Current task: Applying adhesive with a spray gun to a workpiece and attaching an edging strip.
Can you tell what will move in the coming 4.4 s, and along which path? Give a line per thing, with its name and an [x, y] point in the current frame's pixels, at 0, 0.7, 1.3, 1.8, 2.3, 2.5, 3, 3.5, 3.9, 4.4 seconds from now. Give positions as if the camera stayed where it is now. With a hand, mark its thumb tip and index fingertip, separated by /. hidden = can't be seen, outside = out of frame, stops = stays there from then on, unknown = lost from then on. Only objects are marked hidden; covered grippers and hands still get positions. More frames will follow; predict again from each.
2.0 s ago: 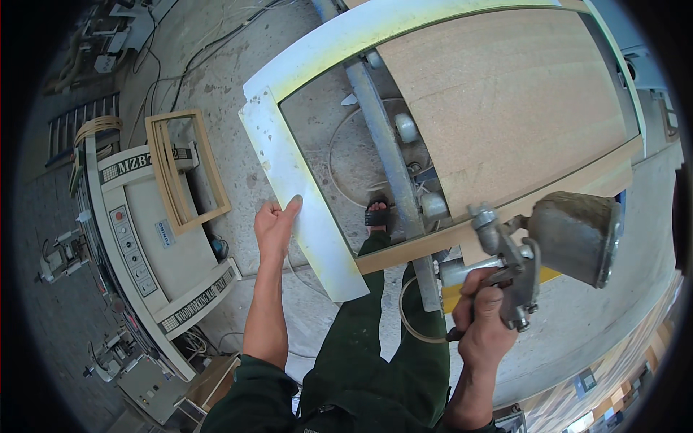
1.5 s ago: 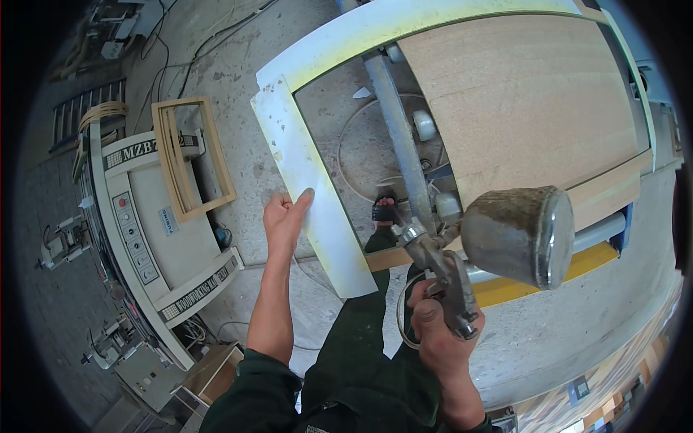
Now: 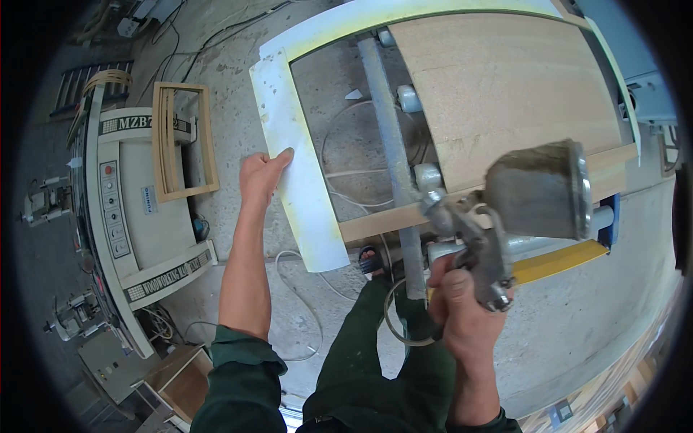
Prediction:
metal spray gun with cup: [489, 222] [639, 164] [541, 87] [549, 90] [547, 59] [545, 71] [561, 169] [557, 196] [573, 155] [554, 172]
short white strip with yellow stain: [295, 168] [276, 174] [286, 171] stops
left hand: [289, 152]/[276, 169] [271, 171]/[262, 184] [282, 171]/[266, 179] [286, 165]/[270, 179] stops
right hand: [453, 268]/[444, 268] [634, 181]/[613, 191] [544, 122]/[531, 144] [555, 133]/[548, 163] [552, 88]/[538, 114] [554, 107]/[545, 135] [568, 213]/[563, 225] [564, 259]/[548, 235] [583, 195]/[570, 207] [564, 214]/[560, 222]

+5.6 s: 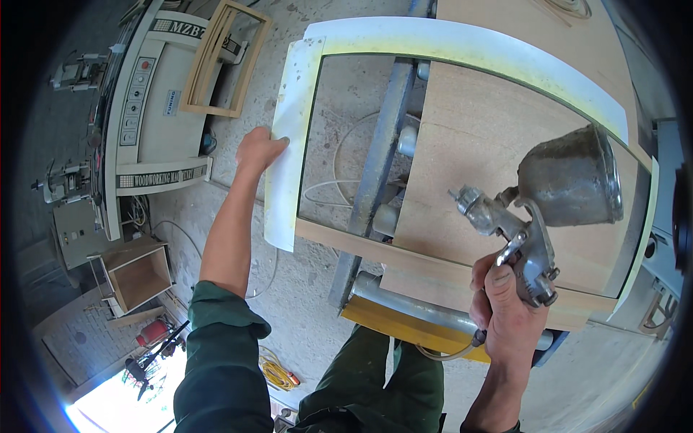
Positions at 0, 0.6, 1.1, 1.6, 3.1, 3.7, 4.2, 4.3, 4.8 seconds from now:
metal spray gun with cup: [531, 213] [474, 306] [478, 296] [506, 285] [540, 197] [516, 254] [489, 318] [500, 322] [495, 364]
short white strip with yellow stain: [289, 144] [287, 143] [286, 142] [285, 143] [286, 144] [287, 143] [288, 142] [287, 144] [275, 142]
left hand: [285, 141]/[268, 145] [285, 143]/[269, 142] [285, 143]/[270, 144] [283, 144]/[267, 146] [283, 145]/[270, 150] [284, 143]/[271, 147] [286, 143]/[272, 144] [284, 143]/[270, 144] [265, 138]/[249, 147]
right hand: [501, 265]/[490, 266] [445, 345]/[452, 337] [448, 348]/[457, 317] [482, 327]/[482, 316] [520, 229]/[504, 241] [488, 296]/[484, 301] [466, 366]/[463, 354] [478, 371]/[468, 350] [467, 382]/[448, 366]

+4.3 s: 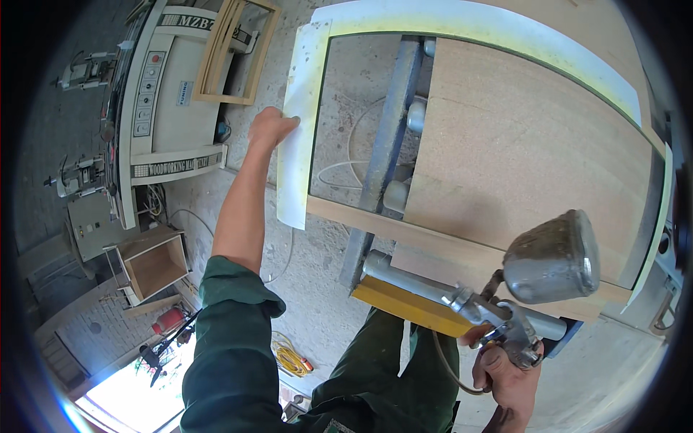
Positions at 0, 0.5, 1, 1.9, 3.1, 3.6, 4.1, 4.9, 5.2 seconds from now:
metal spray gun with cup: [511, 301] [506, 349] [377, 368] [333, 398] [241, 250] [229, 191] [199, 107] [192, 76] [179, 85]
short white strip with yellow stain: [298, 123] [286, 123] [304, 124] [252, 104] outside outside outside outside outside
left hand: [295, 122]/[282, 124] [277, 118]/[260, 129] [303, 119]/[298, 121] [251, 90]/[250, 87] outside unknown
right hand: [486, 353]/[477, 331] [475, 366]/[457, 349] [349, 365]/[350, 348] [317, 393]/[320, 381] [242, 239]/[252, 229] [234, 171]/[243, 165] [208, 91]/[218, 86] [198, 64]/[217, 52] [189, 73]/[205, 64]

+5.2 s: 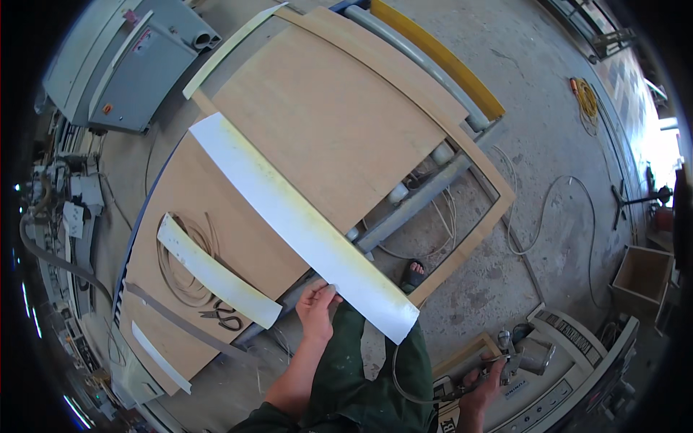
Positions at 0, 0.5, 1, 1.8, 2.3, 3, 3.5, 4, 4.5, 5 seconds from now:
metal spray gun with cup: [518, 356] [512, 353] [510, 353] [524, 352] [533, 338] [534, 328] [533, 325] [530, 326] [533, 325] [535, 324]
long white strip with yellow stain: [295, 225] [301, 234] [307, 234] [436, 96] [395, 127] [409, 119] [433, 115] [412, 83] [395, 70] [392, 69]
left hand: [331, 290]/[328, 283] [293, 253]/[296, 250] [303, 245]/[301, 243] [398, 102]/[402, 99] [372, 59]/[365, 63] [393, 63]/[391, 61] [478, 151]/[482, 153] [456, 108]/[459, 112] [440, 88]/[441, 92] [437, 89]/[437, 91]
right hand: [505, 358]/[490, 356] [500, 358]/[481, 356] [500, 357]/[482, 357] [513, 355]/[497, 357] [524, 342]/[512, 343] [526, 329]/[511, 332] stops

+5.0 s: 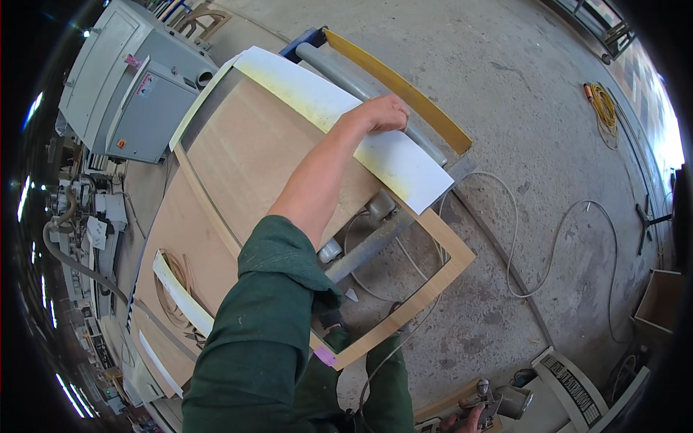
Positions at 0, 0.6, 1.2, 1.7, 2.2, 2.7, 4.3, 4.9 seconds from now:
long white strip with yellow stain: [339, 113] [342, 113] [343, 116] [348, 117] [348, 117] [322, 115] stops
left hand: [394, 128]/[394, 130] [399, 131]/[401, 134] [393, 136]/[394, 137] [395, 135]/[401, 139] [396, 134]/[402, 138] [392, 187]/[400, 181] [303, 351]/[308, 354] [299, 109]/[306, 131]

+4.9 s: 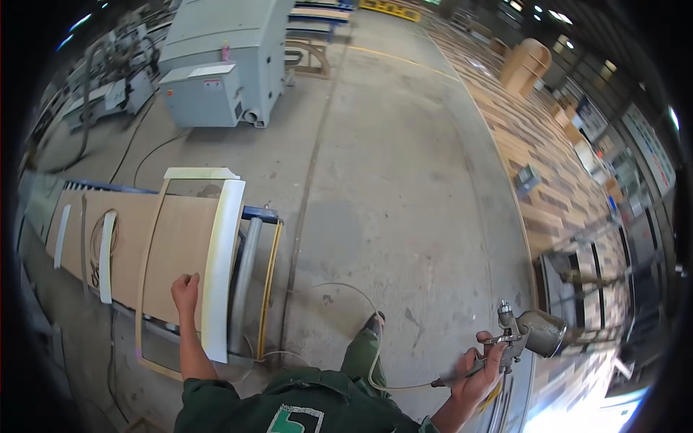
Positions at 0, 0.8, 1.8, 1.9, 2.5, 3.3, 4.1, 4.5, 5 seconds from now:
metal spray gun with cup: [520, 336] [356, 52] [160, 82] [156, 89] [131, 166] [129, 193] [126, 207] stops
long white strip with yellow stain: [220, 268] [220, 268] [220, 268] [220, 268] [220, 268] [230, 275] [226, 295] stops
left hand: [194, 276]/[192, 285] [299, 315]/[304, 314] [283, 194]/[285, 192] [276, 193]/[278, 192] [259, 200]/[271, 202] [252, 215]/[254, 209] [250, 234]/[251, 230] [246, 235]/[250, 232] [244, 233]/[250, 230]
right hand: [505, 344]/[491, 334] [363, 59]/[355, 66] [168, 80]/[173, 88] [163, 85]/[168, 92] [137, 152]/[141, 153] [134, 178]/[137, 183] [129, 191]/[134, 195] stops

